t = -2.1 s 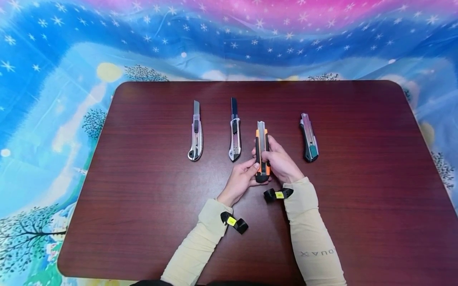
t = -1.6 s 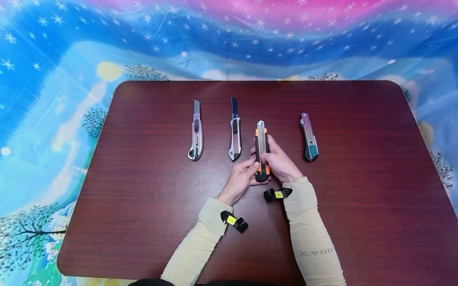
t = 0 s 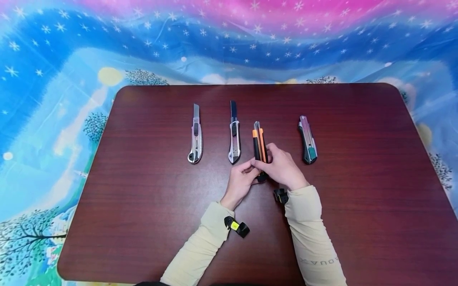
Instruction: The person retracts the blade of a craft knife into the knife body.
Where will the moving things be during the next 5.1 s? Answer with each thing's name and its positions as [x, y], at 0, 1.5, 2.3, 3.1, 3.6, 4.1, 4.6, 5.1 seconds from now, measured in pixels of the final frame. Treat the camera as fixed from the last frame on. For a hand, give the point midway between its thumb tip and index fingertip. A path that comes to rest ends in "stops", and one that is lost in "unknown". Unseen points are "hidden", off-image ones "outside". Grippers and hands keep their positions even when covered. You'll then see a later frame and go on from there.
orange and black craft knife: [259, 151] [274, 145] [273, 139] [271, 139] [271, 137] [270, 137] [270, 138] [269, 134]
left hand: [263, 163] [237, 147] [239, 151] stops
right hand: [262, 158] [274, 158] [276, 150] [275, 146] [275, 145] [279, 138] [275, 138] [269, 138]

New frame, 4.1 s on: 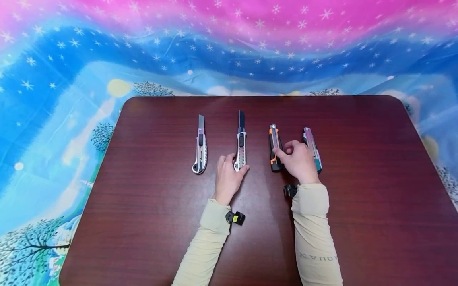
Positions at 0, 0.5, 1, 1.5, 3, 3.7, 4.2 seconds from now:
silver and black craft knife with dark blade: [241, 148] [240, 147] [239, 148] [240, 150] [250, 159] stops
left hand: [244, 161] [244, 161] [243, 162] [247, 170] [259, 175] [254, 168] [254, 168]
right hand: [284, 149] [280, 148] [273, 148] [261, 148] [249, 148] stops

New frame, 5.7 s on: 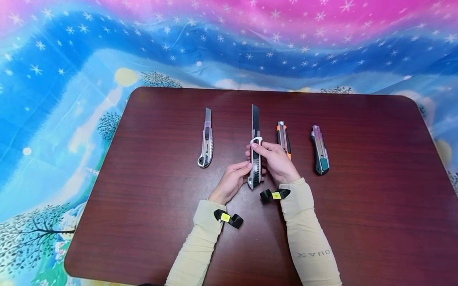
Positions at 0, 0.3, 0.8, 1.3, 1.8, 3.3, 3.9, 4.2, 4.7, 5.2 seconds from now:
left hand: [259, 164] [259, 164] [258, 162] [257, 162] [256, 161] [255, 161] [253, 158] stops

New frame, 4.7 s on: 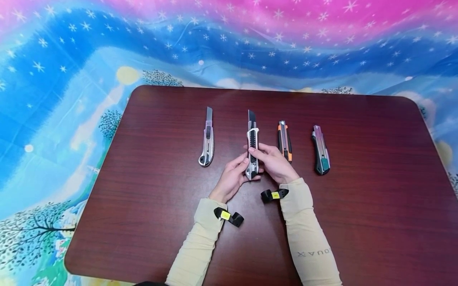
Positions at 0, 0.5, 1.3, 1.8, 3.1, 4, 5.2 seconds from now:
left hand: [254, 155] [254, 155] [254, 156] [252, 156] [251, 155] [244, 150] [246, 152]

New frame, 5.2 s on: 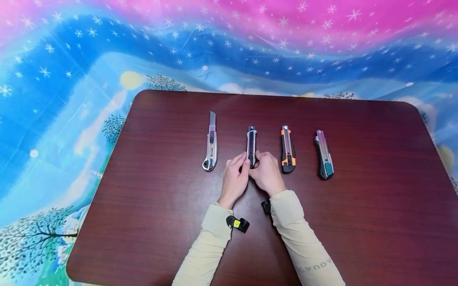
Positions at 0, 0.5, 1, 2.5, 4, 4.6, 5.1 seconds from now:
silver craft knife with light blade: [211, 147] [211, 147] [212, 147] [265, 156] [274, 170] [271, 170] [270, 171]
left hand: [250, 156] [231, 152] [214, 156] [268, 167] [278, 187] [275, 189] [272, 189]
right hand: [255, 158] [255, 159] [254, 160] [270, 143] [270, 151] [268, 154] [267, 155]

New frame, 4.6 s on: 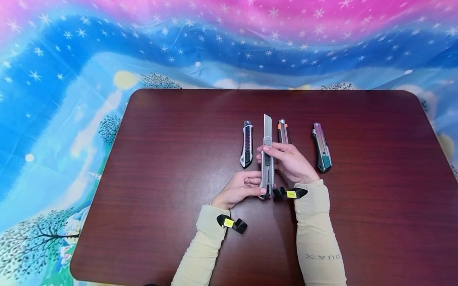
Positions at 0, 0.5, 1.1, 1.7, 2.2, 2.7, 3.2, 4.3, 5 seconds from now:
silver craft knife with light blade: [267, 166] [265, 167] [264, 167] [263, 161] [265, 161] [264, 164] [264, 164] [263, 162] [261, 158]
left hand: [271, 185] [269, 185] [268, 183] [266, 177] [267, 177] [268, 179] [268, 178] [266, 177] [264, 173]

